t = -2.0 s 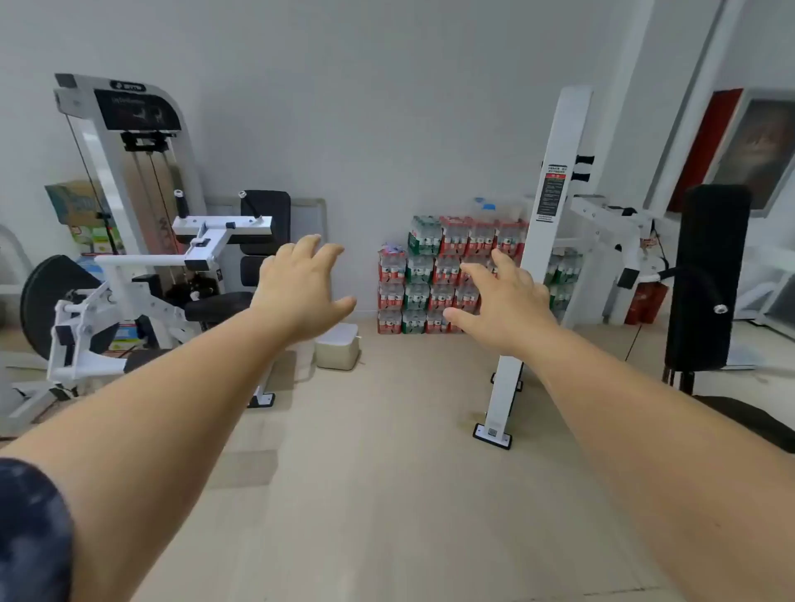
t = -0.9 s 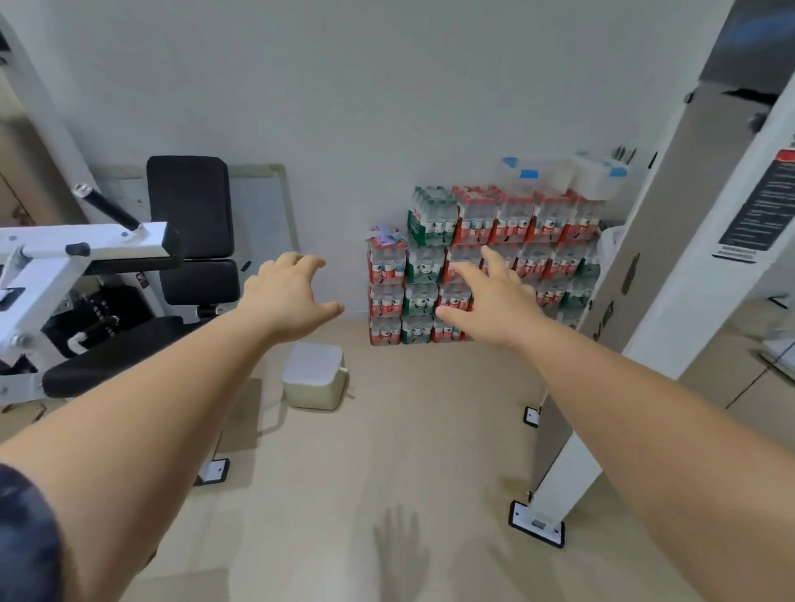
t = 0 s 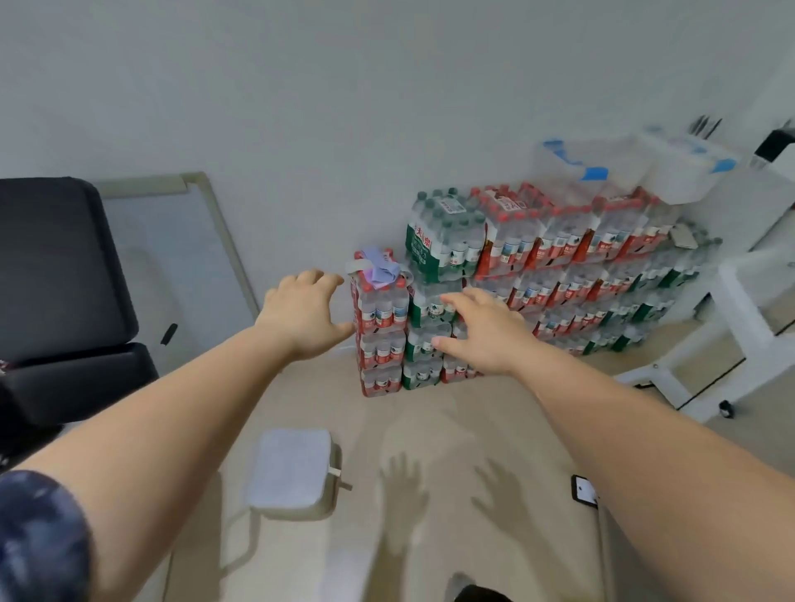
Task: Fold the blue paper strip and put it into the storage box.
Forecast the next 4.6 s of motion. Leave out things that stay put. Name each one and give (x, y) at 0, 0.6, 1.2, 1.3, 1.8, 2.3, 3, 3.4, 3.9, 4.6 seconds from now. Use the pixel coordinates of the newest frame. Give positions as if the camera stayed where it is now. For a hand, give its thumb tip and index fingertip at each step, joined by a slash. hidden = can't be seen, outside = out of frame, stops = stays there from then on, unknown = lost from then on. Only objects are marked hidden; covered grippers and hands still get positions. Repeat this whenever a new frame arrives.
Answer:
blue strip: (383, 264) (383, 264) (383, 264) (383, 264) (375, 259) (379, 259) (387, 196) (425, 173) (460, 208) (450, 215)
left hand: (357, 321)/(339, 278) (394, 255)/(378, 238) (369, 247)/(360, 243) (369, 250)/(359, 246) (372, 260)/(362, 256) (369, 247)/(369, 249) (386, 186)/(386, 184) (421, 156)/(418, 158) (450, 189)/(447, 190) (432, 192)/(426, 191)
right hand: (432, 337)/(443, 292) (427, 254)/(429, 240) (388, 238)/(393, 236) (387, 243)/(391, 240) (385, 267)/(378, 269) (383, 265)/(380, 266) (393, 192)/(392, 198) (428, 163)/(426, 169) (455, 196)/(460, 201) (443, 195)/(449, 195)

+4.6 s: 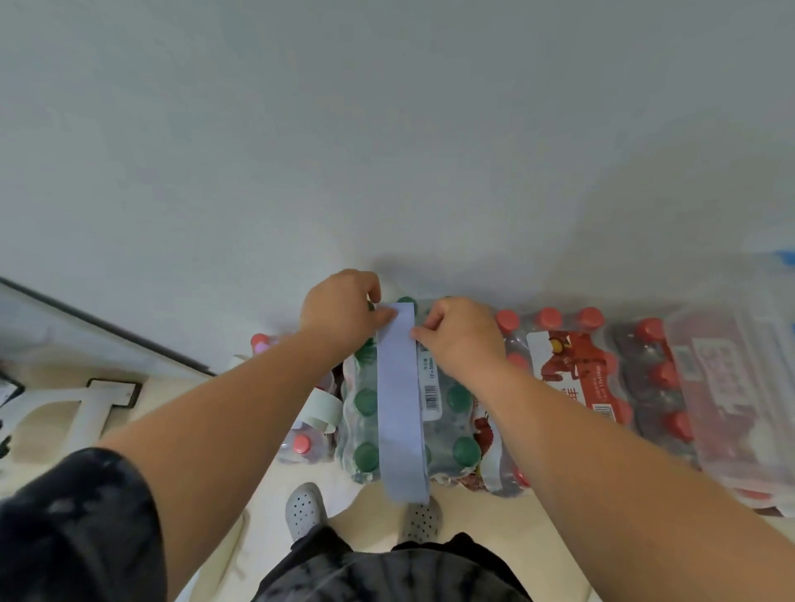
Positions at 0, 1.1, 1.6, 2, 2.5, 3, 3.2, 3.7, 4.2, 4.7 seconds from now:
blue strip: (400, 402) (394, 378) stops
pale gray-green strip: (320, 408) (255, 375) (260, 375) (251, 376) (264, 385) (368, 519) outside (529, 505) (455, 408) (450, 395)
left hand: (390, 306)/(373, 304) (220, 373)/(218, 370) (229, 365)/(230, 371) (224, 365)/(221, 370) (223, 375)/(227, 385) (358, 492)/(364, 514) (551, 575)/(564, 600) (547, 459)/(549, 473) (453, 327)/(452, 338) (438, 302)/(423, 299)
right hand: (411, 327)/(424, 333) (241, 366)/(248, 373) (253, 387)/(257, 372) (236, 369)/(243, 349) (248, 372)/(235, 374) (399, 499)/(377, 497) (584, 598)/outside (563, 467)/(561, 467) (480, 348)/(479, 343) (461, 330)/(457, 322)

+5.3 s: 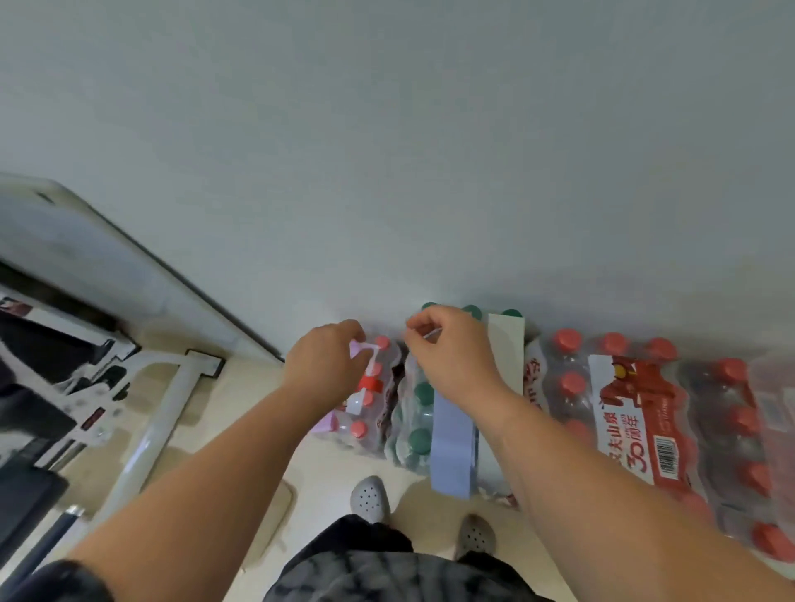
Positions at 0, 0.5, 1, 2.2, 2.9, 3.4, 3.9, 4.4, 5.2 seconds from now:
blue strip: (455, 428) (455, 428) (455, 428) (455, 428) (455, 428) (455, 428) (455, 428) (455, 428) (452, 395)
pink strip: (325, 422) (325, 422) (334, 390) (310, 415) outside (582, 495) (598, 450) (590, 437) (604, 385)
left hand: (366, 344)/(359, 339) (305, 344)/(307, 338) (337, 343)/(340, 339) (290, 403)/(300, 413) outside (605, 419)/(623, 430) (609, 341)/(621, 342) (585, 359)/(584, 342) (441, 309)/(441, 301)
right hand: (409, 330)/(407, 327) (351, 347)/(356, 343) (347, 341)/(349, 348) (320, 416)/(319, 406) outside (654, 451)/(636, 420) (638, 372)/(620, 340) (617, 362)/(618, 333) (465, 311)/(465, 307)

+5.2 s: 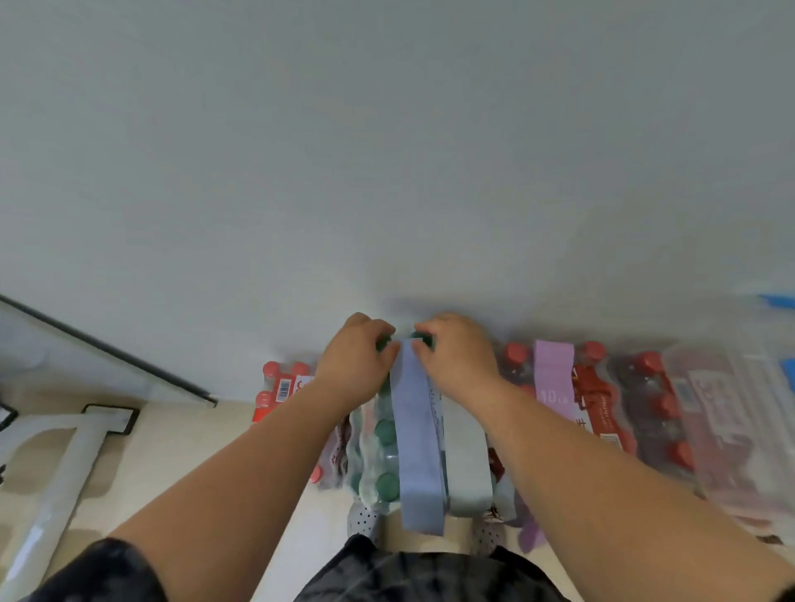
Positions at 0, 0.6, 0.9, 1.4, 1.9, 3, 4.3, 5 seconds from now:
blue strip: (417, 434) (418, 445) (416, 491) outside outside outside outside outside
left hand: (392, 340)/(390, 329) (388, 366)/(393, 368) (406, 437)/(408, 439) outside outside outside outside outside
right hand: (417, 338)/(415, 333) (417, 360)/(417, 360) (440, 442)/(434, 444) outside outside outside outside outside

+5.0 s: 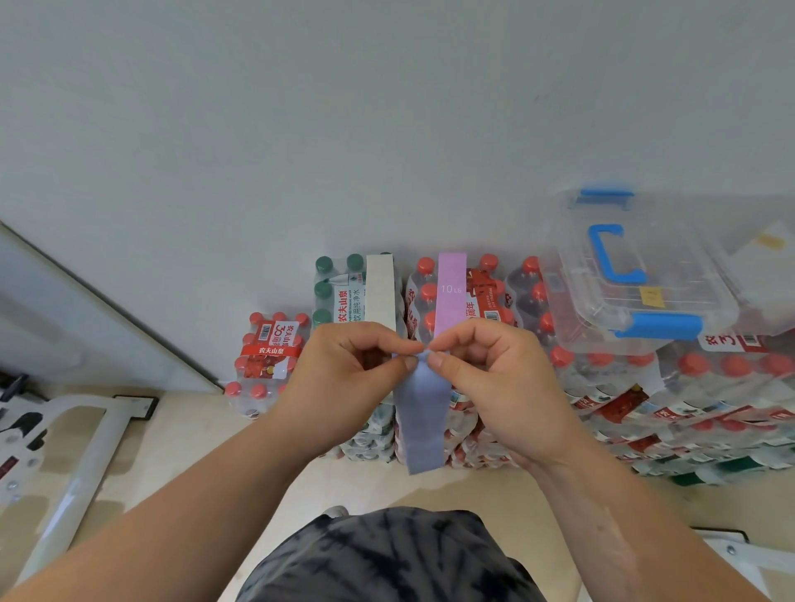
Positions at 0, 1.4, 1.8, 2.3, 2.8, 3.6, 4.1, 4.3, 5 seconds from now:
blue strip: (422, 411) (425, 393) (434, 392) (441, 393) (421, 394) (431, 380) (421, 368) (442, 372) (441, 373)
left hand: (409, 355)/(425, 346) (416, 350)/(425, 344) (421, 351)/(431, 336) (425, 349)/(434, 337) (427, 344)/(436, 333) (423, 340)/(435, 323) (421, 326)/(431, 312) (425, 334)/(433, 319) (427, 341)/(435, 328)
right hand: (431, 355)/(429, 349) (433, 351)/(434, 344) (436, 349)/(441, 335) (440, 342)/(443, 336) (441, 342)/(444, 335) (439, 337)/(445, 326) (437, 338)/(450, 313) (443, 330)/(452, 317) (444, 334)/(455, 329)

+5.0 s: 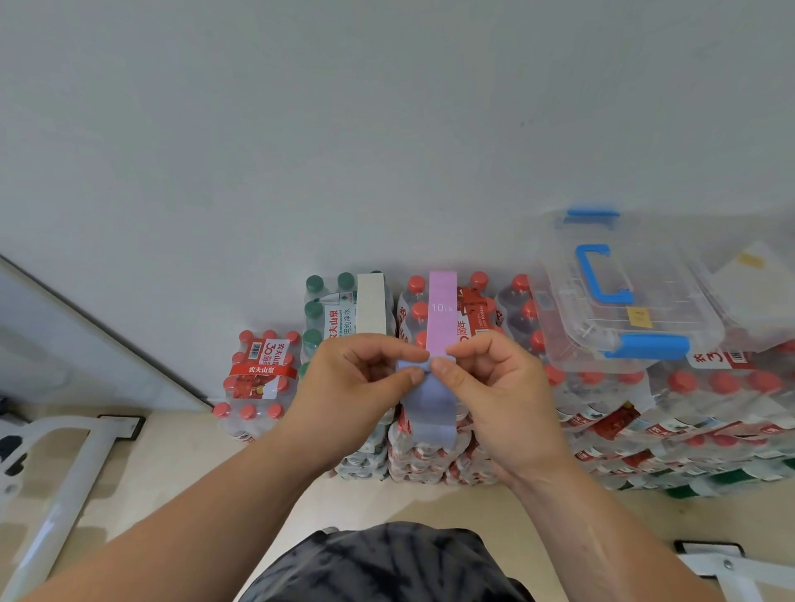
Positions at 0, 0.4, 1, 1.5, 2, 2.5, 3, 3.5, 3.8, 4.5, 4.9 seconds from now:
blue strip: (431, 402) (419, 406) (438, 409) (441, 374) (434, 374) (444, 389) stops
left hand: (417, 368)/(425, 355) (419, 364)/(426, 348) (426, 362)/(435, 336) (424, 336)/(438, 318) (423, 330)/(442, 320) (428, 343)/(433, 321) (436, 348)/(439, 333) (438, 344)/(443, 328) (437, 352)/(442, 333) (446, 346)/(446, 329) (447, 346)/(450, 331)
right hand: (434, 362)/(445, 356) (435, 362)/(454, 343) (446, 344)/(448, 336) (452, 339)/(457, 324) (440, 349)/(458, 323) (443, 346)/(457, 325) (455, 342)/(461, 345) (466, 341)/(469, 341) (463, 341)/(469, 350) (467, 338)/(477, 339) (475, 344)/(477, 344)

